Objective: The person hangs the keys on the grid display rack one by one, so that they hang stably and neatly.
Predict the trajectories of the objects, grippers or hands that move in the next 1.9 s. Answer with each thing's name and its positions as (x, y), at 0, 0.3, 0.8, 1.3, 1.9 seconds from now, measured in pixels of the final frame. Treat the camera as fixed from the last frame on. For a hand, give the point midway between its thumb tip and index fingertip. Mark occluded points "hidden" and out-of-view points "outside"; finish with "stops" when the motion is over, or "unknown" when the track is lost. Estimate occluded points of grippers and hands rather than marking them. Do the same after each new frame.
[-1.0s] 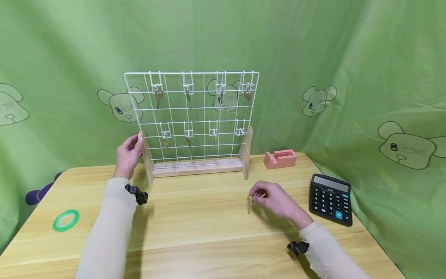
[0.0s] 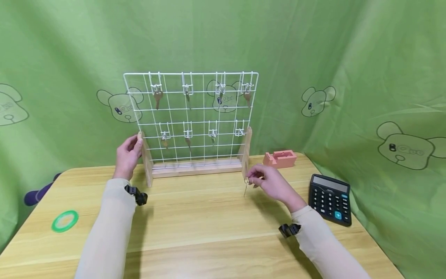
small metal key on a ring: (246, 186) (246, 177) (246, 165) (245, 155) (245, 145)
right hand: (258, 177) (258, 168) (259, 157) (258, 147) (256, 137)

